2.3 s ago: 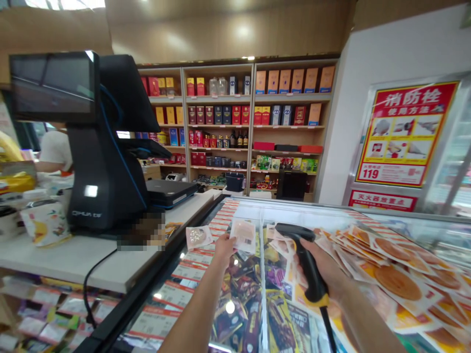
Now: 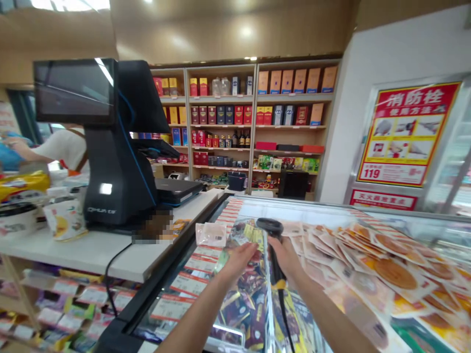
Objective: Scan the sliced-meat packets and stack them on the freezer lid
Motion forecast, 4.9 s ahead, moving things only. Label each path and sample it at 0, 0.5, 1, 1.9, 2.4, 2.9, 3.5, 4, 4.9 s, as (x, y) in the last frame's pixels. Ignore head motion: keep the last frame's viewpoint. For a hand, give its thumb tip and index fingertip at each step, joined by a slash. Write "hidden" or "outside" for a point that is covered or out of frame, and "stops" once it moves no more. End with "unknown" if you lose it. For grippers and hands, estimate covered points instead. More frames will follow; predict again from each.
black handheld barcode scanner: (273, 247) (209, 239) (211, 249) (235, 253) (234, 253) (237, 255) (236, 254) (224, 247) (166, 257)
sliced-meat packet: hidden hidden (286, 229) (281, 217) (278, 219) (279, 219) (274, 222) (276, 222) (231, 236)
left hand: (253, 242)/(259, 248) (217, 234)/(220, 242) (216, 246)/(218, 253) (238, 250)/(239, 256) (240, 250)/(237, 257) (239, 251)/(240, 259) (239, 248)/(240, 258) (230, 238)/(229, 250) (178, 243)/(178, 255)
right hand: (270, 235)/(268, 242) (272, 220)/(276, 217) (295, 231)/(299, 230) (292, 223)/(291, 228) (289, 225)/(287, 230) (290, 226)/(288, 229) (286, 228)/(284, 232) (287, 227)/(286, 231) (243, 235)/(241, 240)

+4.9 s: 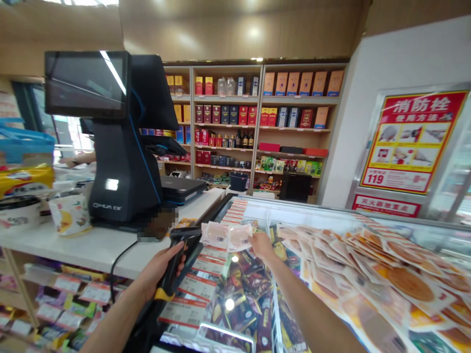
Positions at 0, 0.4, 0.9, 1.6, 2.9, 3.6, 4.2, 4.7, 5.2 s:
black handheld barcode scanner: (175, 257) (201, 257) (222, 257) (196, 255) (211, 253) (237, 250) (235, 255) (175, 256) (150, 268)
sliced-meat packet: (240, 237) (245, 238) (245, 238) (232, 228) stops
sliced-meat packet: hidden hidden hidden hidden (274, 259) (295, 236) (294, 236) (262, 244) hidden
left hand: (188, 243)/(187, 256) (213, 247)/(210, 262) (230, 248)/(229, 260) (206, 243)/(206, 258) (219, 241)/(220, 253) (246, 240)/(243, 252) (244, 247)/(241, 260) (189, 245)/(187, 260) (165, 251)/(160, 268)
right hand: (250, 237)/(248, 242) (296, 229)/(293, 226) (334, 244)/(336, 240) (231, 237)/(236, 229) (267, 256)/(269, 244) (300, 229)/(297, 226) (299, 228)/(296, 226) (276, 234)/(274, 230) unknown

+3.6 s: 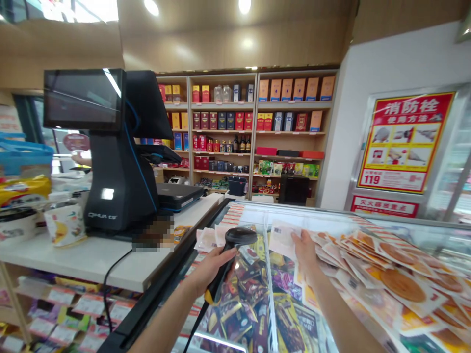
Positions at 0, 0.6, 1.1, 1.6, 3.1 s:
black handheld barcode scanner: (228, 256) (226, 262) (166, 265) (141, 277) (228, 265)
sliced-meat packet: (283, 240) (282, 241) (250, 250) hidden (218, 264)
left hand: (237, 246)/(234, 258) (234, 253)/(232, 267) (181, 252)/(178, 268) (157, 259)/(152, 277) (238, 257)/(237, 268)
right hand: (293, 233)/(291, 230) (293, 232)/(290, 230) (271, 238)/(269, 234) unknown

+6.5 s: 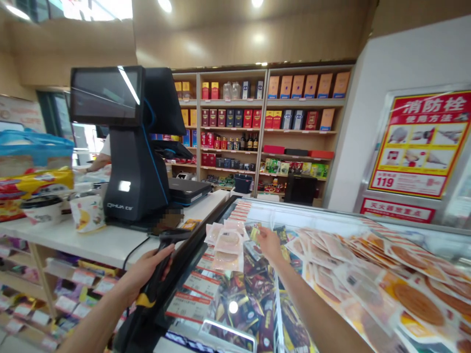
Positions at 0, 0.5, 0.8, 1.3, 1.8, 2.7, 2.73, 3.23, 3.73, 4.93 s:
black handheld barcode scanner: (162, 260) (228, 252) (244, 254) (238, 254) (236, 256) (221, 247) (216, 247) (167, 256) (153, 263) (237, 248)
sliced-meat packet: hidden (337, 247) (326, 251) (313, 246) (299, 241) (293, 243) (291, 243) (237, 252) (219, 263) (219, 263)
left hand: (178, 244)/(174, 260) (239, 242)/(235, 254) (254, 244)/(250, 257) (248, 246)/(245, 257) (246, 249)/(243, 260) (233, 241)/(229, 254) (230, 240)/(225, 252) (180, 241)/(177, 257) (170, 251)/(165, 266) (248, 241)/(243, 253)
right hand: (259, 234)/(258, 228) (339, 245)/(343, 245) (328, 249)/(334, 241) (321, 232)/(317, 222) (304, 226)/(302, 214) (297, 228)/(296, 217) (295, 228)/(295, 217) (244, 232)/(244, 221) (237, 234)/(233, 226) (330, 250)/(330, 253)

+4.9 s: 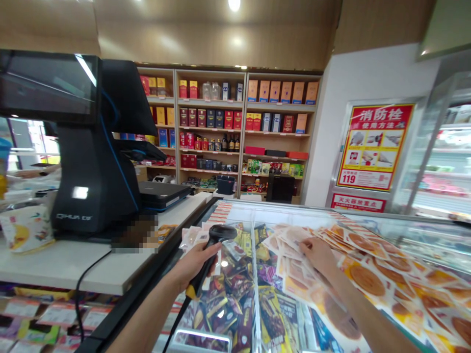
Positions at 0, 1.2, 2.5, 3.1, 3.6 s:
black handheld barcode scanner: (210, 252) (223, 255) (209, 256) (138, 263) (137, 263)
sliced-meat packet: (297, 238) (289, 226) (273, 224) (220, 234) (212, 237)
left hand: (221, 243)/(217, 256) (233, 248)/(229, 262) (220, 249)/(216, 262) (156, 247)/(150, 264) (157, 247)/(153, 263)
right hand: (301, 244)/(302, 247) (297, 237)/(294, 232) (282, 237)/(280, 232) (231, 242)/(228, 238) (232, 241)/(230, 236)

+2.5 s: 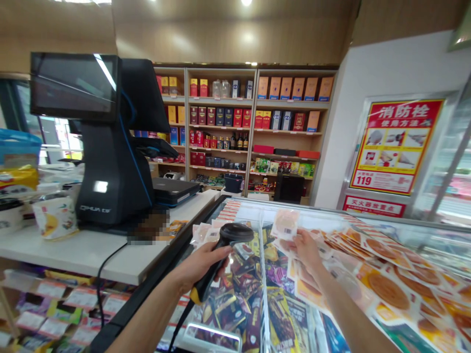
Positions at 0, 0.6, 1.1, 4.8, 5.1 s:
black handheld barcode scanner: (222, 253) (153, 256) (152, 256) (144, 262) (173, 256)
sliced-meat packet: (285, 225) (230, 231) (223, 234) stops
sliced-meat packet: hidden hidden hidden (209, 247) (218, 244)
left hand: (232, 247)/(228, 260) (170, 241)/(164, 257) (171, 241)/(167, 257) (162, 247)/(155, 266) (186, 245)/(182, 262)
right hand: (293, 238)/(291, 233) (241, 240)/(238, 236) (242, 239)/(240, 234) (225, 237)/(219, 233) (257, 231)/(253, 226)

